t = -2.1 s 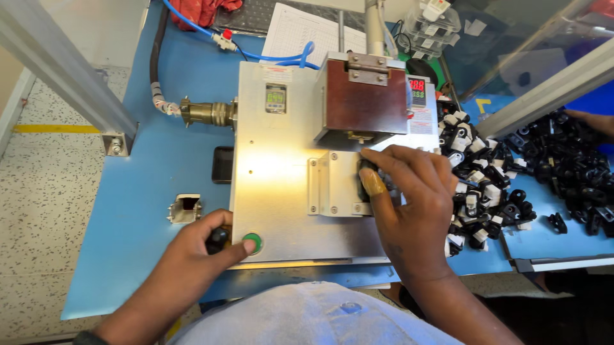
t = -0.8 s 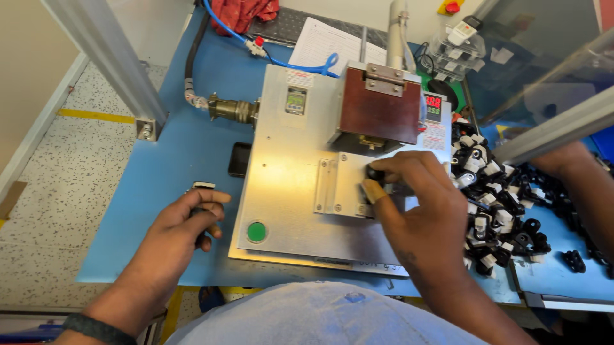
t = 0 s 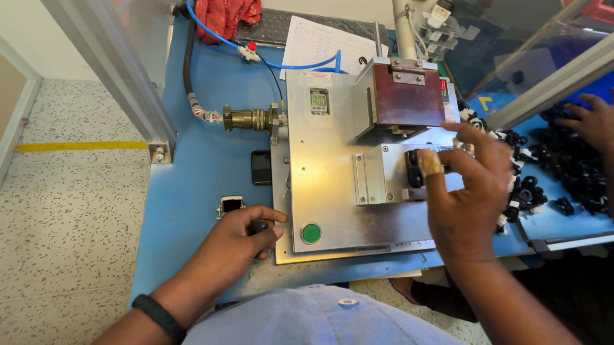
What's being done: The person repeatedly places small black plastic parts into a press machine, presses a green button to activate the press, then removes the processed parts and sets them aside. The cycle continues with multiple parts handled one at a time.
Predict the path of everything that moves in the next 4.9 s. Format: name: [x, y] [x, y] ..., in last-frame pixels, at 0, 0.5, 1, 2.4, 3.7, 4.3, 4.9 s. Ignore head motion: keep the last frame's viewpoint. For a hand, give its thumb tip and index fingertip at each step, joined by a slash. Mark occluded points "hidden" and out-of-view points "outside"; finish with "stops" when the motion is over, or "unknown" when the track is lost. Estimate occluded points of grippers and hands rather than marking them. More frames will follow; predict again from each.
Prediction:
black plastic part: [257, 228] [275, 231] [273, 238] hidden [274, 226] [229, 229] [236, 218]
black plastic part: [414, 169] [411, 173] [411, 173] [414, 153] [280, 225] [244, 223] [253, 212]
black plastic part: hidden hidden hidden [469, 136] [392, 172] [392, 172] [401, 170]
left hand: [280, 233]/[285, 227] [312, 236]/[305, 227] [305, 236]/[300, 233] [429, 164]/[421, 151] [312, 232]/[296, 228] [259, 218]/[252, 213] [272, 218]/[268, 212]
right hand: [418, 158]/[427, 167] [458, 178]/[460, 177] [456, 232]/[451, 224] [500, 139]/[492, 124] [455, 223]/[448, 222] [422, 178]/[430, 154] [410, 168]/[412, 163]

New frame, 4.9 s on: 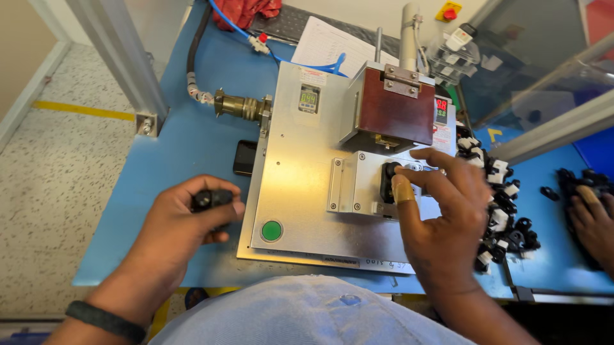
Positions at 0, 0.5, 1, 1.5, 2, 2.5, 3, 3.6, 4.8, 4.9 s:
black plastic part: [201, 200] [231, 215] [234, 216] [236, 218] [255, 225] [233, 199] [212, 174] [227, 212] hidden hidden
black plastic part: [222, 198] [247, 222] [236, 222] [219, 219] [222, 206] [217, 185] [213, 167] [224, 210] hidden hidden
black plastic part: [390, 182] [390, 181] [390, 183] [390, 183] [390, 183] [388, 168] [250, 179] [247, 214] hidden hidden
black plastic part: hidden hidden hidden hidden hidden [493, 172] [396, 183] [389, 184] stops
left hand: [239, 207]/[238, 201] [279, 231]/[264, 225] [281, 226]/[270, 223] [279, 228]/[263, 226] [297, 213]/[285, 211] [406, 183]/[395, 164] [248, 169]/[244, 163] [277, 230]/[260, 213] outside outside
right hand: [394, 180]/[396, 174] [399, 170]/[407, 177] [442, 252]/[441, 246] [437, 246]/[438, 244] [495, 216]/[493, 194] [526, 189]/[516, 162] [398, 179]/[402, 163] [460, 225]/[477, 203] [399, 187]/[403, 176] [398, 179]/[405, 175]

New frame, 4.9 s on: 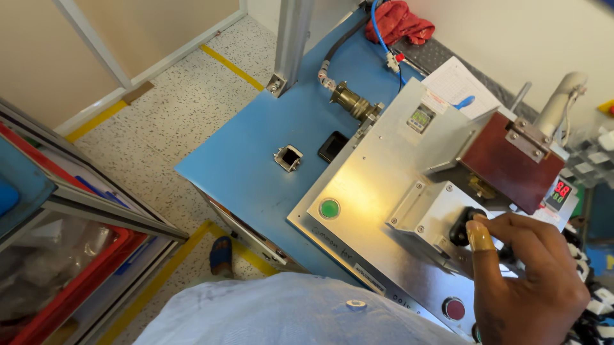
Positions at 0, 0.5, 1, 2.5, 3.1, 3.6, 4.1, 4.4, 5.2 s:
black plastic part: [466, 226] [467, 236] [477, 234] [477, 234] [504, 207] [292, 188] [306, 188] [305, 190] [278, 168]
black plastic part: hidden hidden hidden [539, 306] [528, 231] [471, 238] [455, 229] [455, 229] [460, 227]
small brass metal pieces: hidden hidden [288, 156] [441, 212] [484, 196] hidden hidden hidden hidden
left hand: [74, 159]/[59, 142] [91, 97]/[84, 82] [312, 171]/[315, 156] [459, 237]/[466, 201] [529, 220]/[516, 206] [310, 172]/[308, 168] [336, 210]/[328, 204] [336, 214]/[326, 208] [302, 172]/[298, 174]
right hand: [478, 226]/[489, 227] [489, 238]/[486, 242] [539, 254]/[540, 258] [546, 313]/[560, 302] [552, 249]/[558, 235] [447, 260]/[471, 233] [486, 337]/[494, 329] [474, 339]/[473, 333] [473, 230]/[491, 220]

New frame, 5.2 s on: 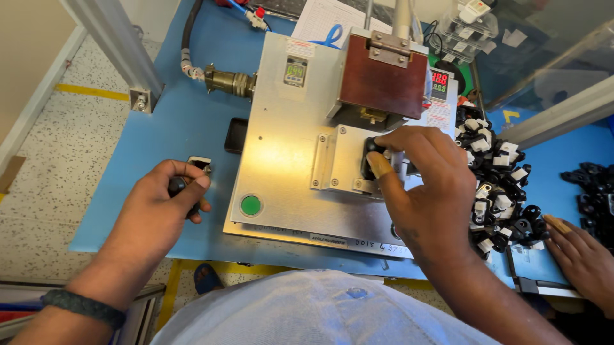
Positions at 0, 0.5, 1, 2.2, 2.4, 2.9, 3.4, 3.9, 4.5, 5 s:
black plastic part: [179, 190] [200, 190] [219, 193] [218, 197] [219, 180] [354, 147] [238, 77] [202, 200] [210, 199] [174, 198]
black plastic part: [371, 158] [374, 159] [372, 160] [372, 160] [372, 160] [371, 155] [278, 92] [217, 198] [218, 195] [196, 189]
black plastic part: hidden hidden hidden hidden hidden [479, 173] [377, 167] [367, 163] [356, 160] [363, 160]
left hand: [207, 182]/[205, 184] [225, 196]/[222, 199] [258, 208]/[247, 200] [255, 206]/[243, 195] [261, 181]/[248, 164] [391, 161]/[385, 134] [285, 73]/[276, 66] [250, 208]/[236, 197] [255, 205]/[240, 201] [213, 192]/[212, 182]
right hand: [377, 159]/[385, 142] [375, 150]/[382, 160] [402, 176]/[406, 156] [438, 232]/[433, 226] [491, 215]/[489, 190] [507, 189]/[506, 165] [375, 157]/[378, 139] [373, 162]/[378, 135] [430, 237]/[426, 231] [380, 172]/[391, 148]

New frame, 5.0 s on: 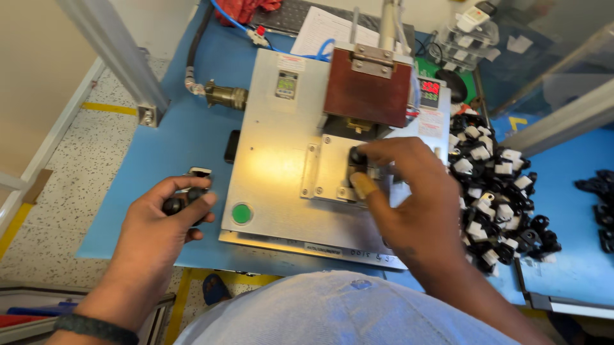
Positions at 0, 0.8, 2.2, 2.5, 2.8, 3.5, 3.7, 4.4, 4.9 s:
black plastic part: [173, 205] [188, 197] [205, 197] [205, 193] [207, 194] [199, 201] [216, 192] [201, 192] [191, 192]
black plastic part: [196, 196] [211, 194] [219, 198] [219, 195] [220, 195] [207, 199] [224, 186] [216, 189] [210, 191]
black plastic part: [358, 168] [368, 167] [357, 165] [357, 165] [357, 165] [357, 165] [357, 165] [345, 133] [226, 190]
black plastic part: hidden hidden hidden hidden hidden hidden hidden [414, 166] [373, 171]
left hand: [210, 199]/[210, 190] [227, 198]/[231, 194] [247, 210]/[237, 205] [250, 211]/[239, 208] [250, 209]/[237, 209] [244, 210]/[227, 205] [264, 189]/[249, 192] [366, 141]/[355, 129] [235, 196]/[228, 185]
right hand: [366, 178]/[375, 154] [356, 154]/[364, 152] [421, 237]/[422, 237] [423, 239]/[423, 236] [423, 239]/[421, 236] [440, 234]/[432, 225] [478, 185]/[490, 160] [427, 173]/[423, 146] [364, 167]/[361, 140]

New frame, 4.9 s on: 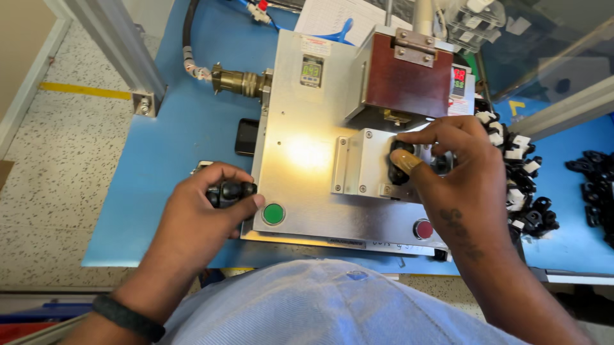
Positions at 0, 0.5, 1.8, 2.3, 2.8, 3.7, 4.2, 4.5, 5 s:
black plastic part: [399, 162] [378, 160] [386, 158] [393, 162] [391, 161] [391, 161] [391, 161] [395, 153] [321, 124]
black plastic part: hidden hidden hidden hidden hidden hidden [488, 195] [516, 167] [413, 141]
small brass metal pieces: hidden hidden hidden hidden hidden [237, 199] [319, 164] [370, 157] [290, 121]
left hand: [261, 197]/[251, 185] [277, 212]/[253, 197] unknown
right hand: [402, 161]/[398, 134] [451, 223]/[462, 210] [381, 168]/[394, 154] [402, 165]/[402, 156] [396, 150]/[402, 156] [438, 227]/[440, 221] [481, 200]/[481, 186] [526, 180]/[519, 169] [428, 151]/[436, 130]

